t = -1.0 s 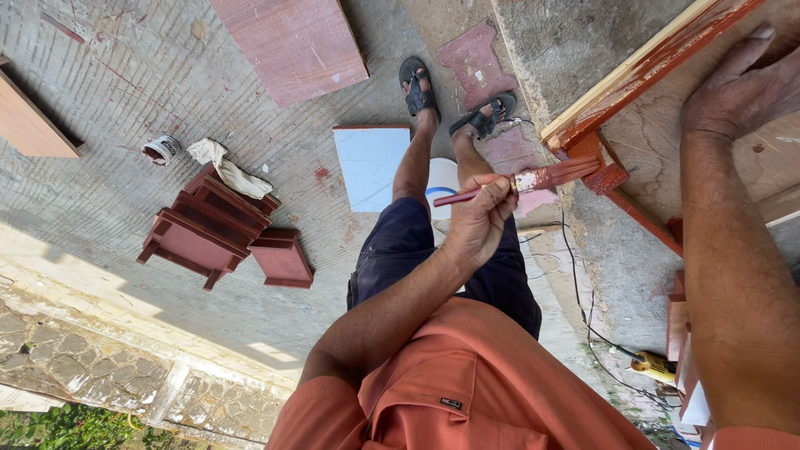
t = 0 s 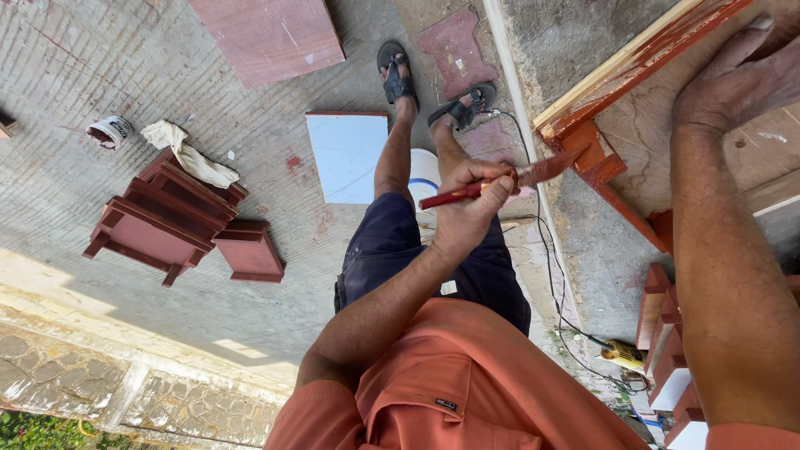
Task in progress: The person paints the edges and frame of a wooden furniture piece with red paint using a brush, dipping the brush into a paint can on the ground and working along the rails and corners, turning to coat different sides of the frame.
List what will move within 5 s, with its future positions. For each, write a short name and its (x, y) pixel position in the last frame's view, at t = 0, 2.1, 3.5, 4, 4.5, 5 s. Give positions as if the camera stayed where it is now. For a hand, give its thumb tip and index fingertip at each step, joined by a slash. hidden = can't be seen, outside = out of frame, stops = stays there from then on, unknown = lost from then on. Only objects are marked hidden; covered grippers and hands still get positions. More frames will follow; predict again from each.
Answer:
red-handled paintbrush: (500, 184) (516, 120) (572, 109) (609, 79) (605, 68) outside
left hand: (506, 180)/(502, 174) (547, 131)/(540, 120) (576, 120)/(575, 108) (620, 118)/(606, 107) (623, 62)/(634, 49) outside
right hand: (766, 20)/outside (749, 24)/outside (655, 35)/(709, 23) unknown

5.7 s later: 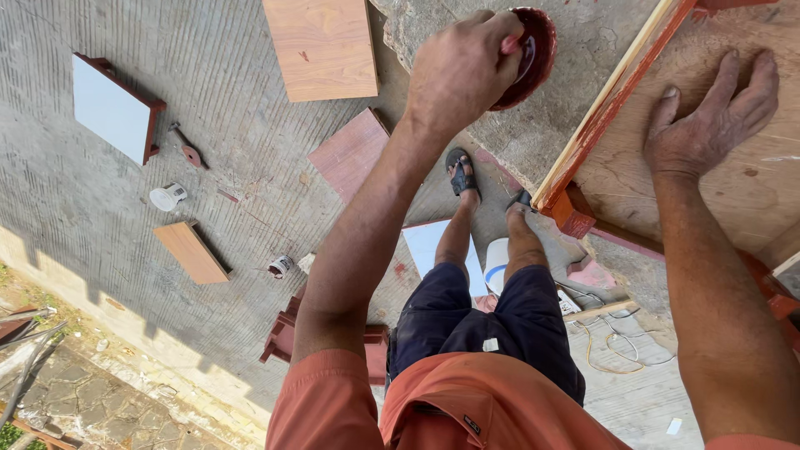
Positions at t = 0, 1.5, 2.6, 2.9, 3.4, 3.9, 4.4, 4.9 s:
red-handled paintbrush: (512, 46) hidden outside (617, 34) (657, 28) (641, 33) (668, 8) outside
right hand: (681, 100)/(735, 51) (662, 111)/(719, 75) (682, 99)/(744, 68) (684, 98)/(748, 67) (679, 96)/(744, 65) (681, 98)/(743, 68) (678, 96)/(744, 66) (684, 98)/(745, 69)

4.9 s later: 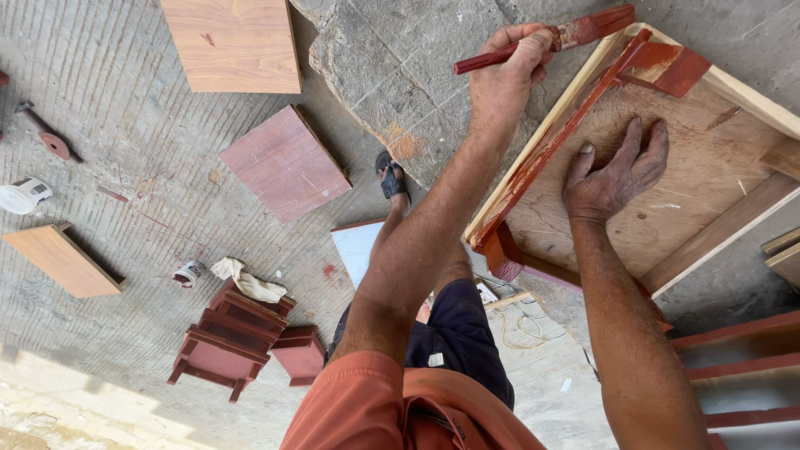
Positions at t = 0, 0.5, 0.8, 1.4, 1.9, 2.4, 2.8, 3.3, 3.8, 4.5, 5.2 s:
red-handled paintbrush: (545, 41) (544, 48) (525, 59) (552, 61) (531, 93) (471, 169) (561, 42) (533, 101) (449, 219) (481, 211) (504, 172)
left hand: (548, 24)/(550, 18) (543, 36)/(544, 34) (525, 37)/(528, 38) (569, 39)/(567, 38) (544, 78)/(544, 77) (482, 177)/(485, 181) (592, 29)/(592, 33) (540, 98)/(545, 98) (464, 217)/(464, 216) (502, 202)/(498, 193) (524, 166)/(521, 158)
right hand: (593, 141)/(639, 120) (594, 140)/(641, 117) (592, 143)/(639, 121) (593, 140)/(641, 119) (593, 141)/(642, 119) (596, 140)/(647, 117) (597, 141)/(647, 118) (599, 140)/(652, 117) (604, 140)/(657, 116) (599, 139)/(653, 117) (600, 137)/(650, 117)

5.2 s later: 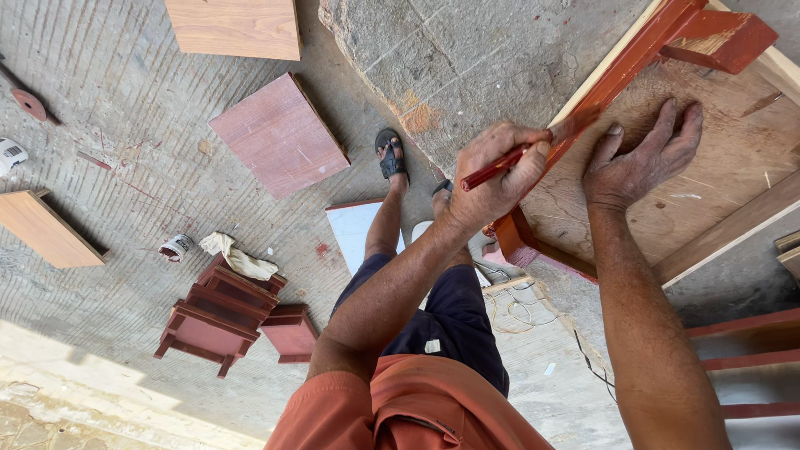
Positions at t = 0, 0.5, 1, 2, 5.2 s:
red-handled paintbrush: (525, 151) (479, 211) (518, 195) (592, 124) (487, 177)
left hand: (548, 145)/(544, 136) (491, 206)/(490, 200) (540, 202)/(537, 178) (622, 124)/(614, 94) (498, 181)/(498, 183)
right hand: (621, 120)/(676, 101) (622, 123)/(677, 100) (623, 121)/(680, 99) (606, 121)/(665, 99) (637, 129)/(697, 100)

